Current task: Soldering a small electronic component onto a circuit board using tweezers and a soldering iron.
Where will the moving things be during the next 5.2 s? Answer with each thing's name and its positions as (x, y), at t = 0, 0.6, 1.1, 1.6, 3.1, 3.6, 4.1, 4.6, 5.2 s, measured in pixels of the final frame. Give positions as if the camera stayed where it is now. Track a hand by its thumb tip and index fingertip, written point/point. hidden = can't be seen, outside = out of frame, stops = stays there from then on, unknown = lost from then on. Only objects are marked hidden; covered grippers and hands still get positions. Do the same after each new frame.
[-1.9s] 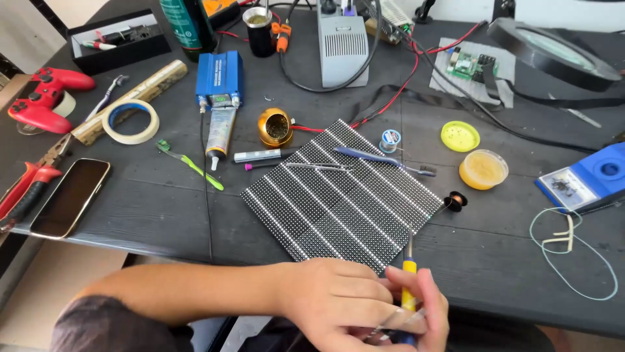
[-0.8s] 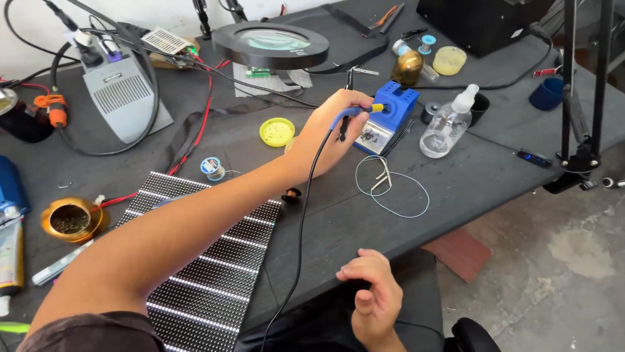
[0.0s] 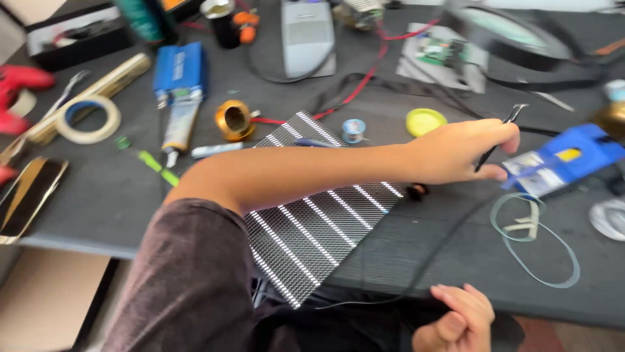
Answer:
black curved-tip tweezers: (498, 140) hidden hidden hidden (327, 141) (419, 135) (452, 211) (504, 328) (503, 319)
silver tweezers with perforated grip: (280, 158) (280, 158) (280, 158) (280, 158) (364, 157) (431, 169) stops
yellow and silver glue tube: (180, 129) (177, 134) (180, 137) (100, 191) (104, 179) stops
left hand: (502, 178)/(504, 154) (191, 111)/(164, 103) (187, 137)/(165, 116) (109, 175)/(81, 171) (340, 153)/(338, 153) (416, 153)/(417, 152) (450, 228)/(450, 238) (472, 313)/(446, 312) (342, 164)/(352, 169)
right hand: (464, 318)/(445, 299) (458, 307)/(444, 295) (452, 296)/(438, 291) (451, 294)/(434, 289) (445, 297)/(424, 298) (447, 312)/(435, 298) (442, 306)/(461, 289) (478, 306)/(473, 289) (492, 307)/(495, 289)

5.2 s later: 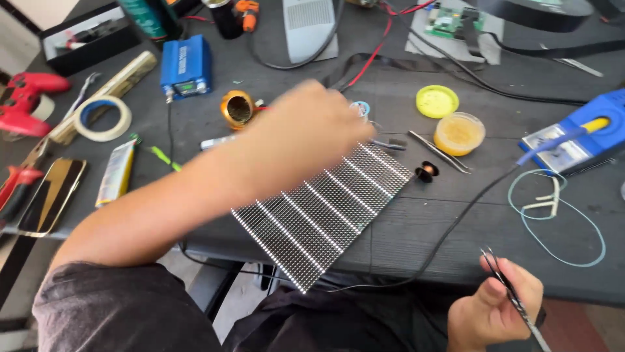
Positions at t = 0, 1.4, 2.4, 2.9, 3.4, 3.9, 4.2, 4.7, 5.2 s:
black curved-tip tweezers: (512, 296) (495, 296) (486, 296) (477, 284) (476, 285) (470, 264) (465, 224) (438, 191) (426, 182)
silver tweezers with perforated grip: (438, 152) (438, 152) (401, 77) (381, 88) (361, 97) (343, 107) (389, 109) (379, 131) (378, 139)
left hand: (337, 142)/(347, 147) (379, 141)/(380, 136) (390, 78)/(391, 74) (230, 92)/(225, 89) (223, 92)/(226, 94) (341, 97)/(346, 114) (393, 125)/(402, 119) (381, 138)/(387, 137) (376, 147)/(381, 138)
right hand: (499, 283)/(505, 266) (483, 286)/(485, 268) (479, 289)/(471, 274) (481, 281)/(472, 267) (471, 277)/(465, 266) (445, 260)/(437, 249) (426, 222)/(437, 215) (417, 184)/(421, 181) (406, 178)/(408, 177)

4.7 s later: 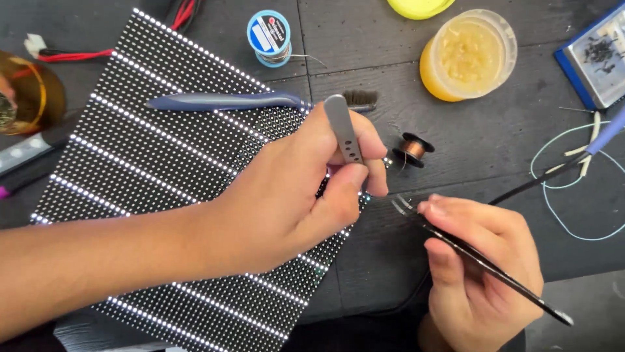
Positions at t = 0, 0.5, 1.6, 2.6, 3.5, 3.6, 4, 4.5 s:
black curved-tip tweezers: (482, 262) (450, 225) (446, 225) stops
left hand: (359, 171)/(370, 161) (344, 173)/(353, 157) (349, 166)/(356, 155) (349, 166)/(357, 155) (348, 164)/(353, 153) stops
right hand: (436, 238)/(438, 218) (408, 209)/(406, 196) (405, 202)/(404, 194) (403, 201)/(401, 192) stops

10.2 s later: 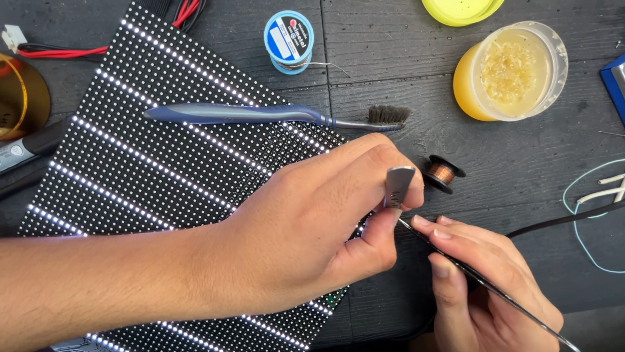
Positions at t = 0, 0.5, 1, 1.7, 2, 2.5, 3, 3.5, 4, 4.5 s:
black curved-tip tweezers: (487, 286) (494, 280) (526, 285) (528, 309) stops
silver tweezers with perforated grip: (396, 190) (395, 189) (401, 189) (428, 218) (425, 225) (422, 229) (423, 236) (428, 241) stops
left hand: (391, 209)/(405, 204) (389, 209)/(402, 204) (403, 211)/(426, 199) (447, 220)/(466, 215) (445, 222)/(471, 218) (444, 225)/(468, 223) (447, 228)/(468, 225) (457, 237)/(470, 229) stops
right hand: (442, 250)/(434, 233) (452, 245)/(444, 232) (485, 255)/(483, 235) (493, 271)/(489, 264) (492, 271)/(486, 263) (490, 276)/(485, 264) stops

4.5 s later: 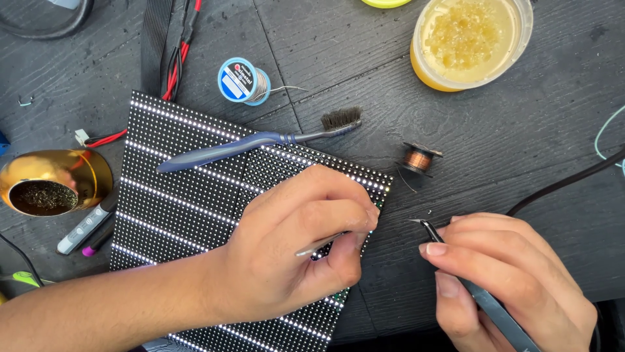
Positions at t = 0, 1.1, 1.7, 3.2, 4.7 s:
silver tweezers with perforated grip: (325, 242) (333, 249) (335, 253) (334, 258) (328, 235)
left hand: (358, 229)/(366, 224) (370, 235)/(379, 217) (376, 239)/(384, 216) (374, 241)/(382, 219) (363, 233)/(374, 211)

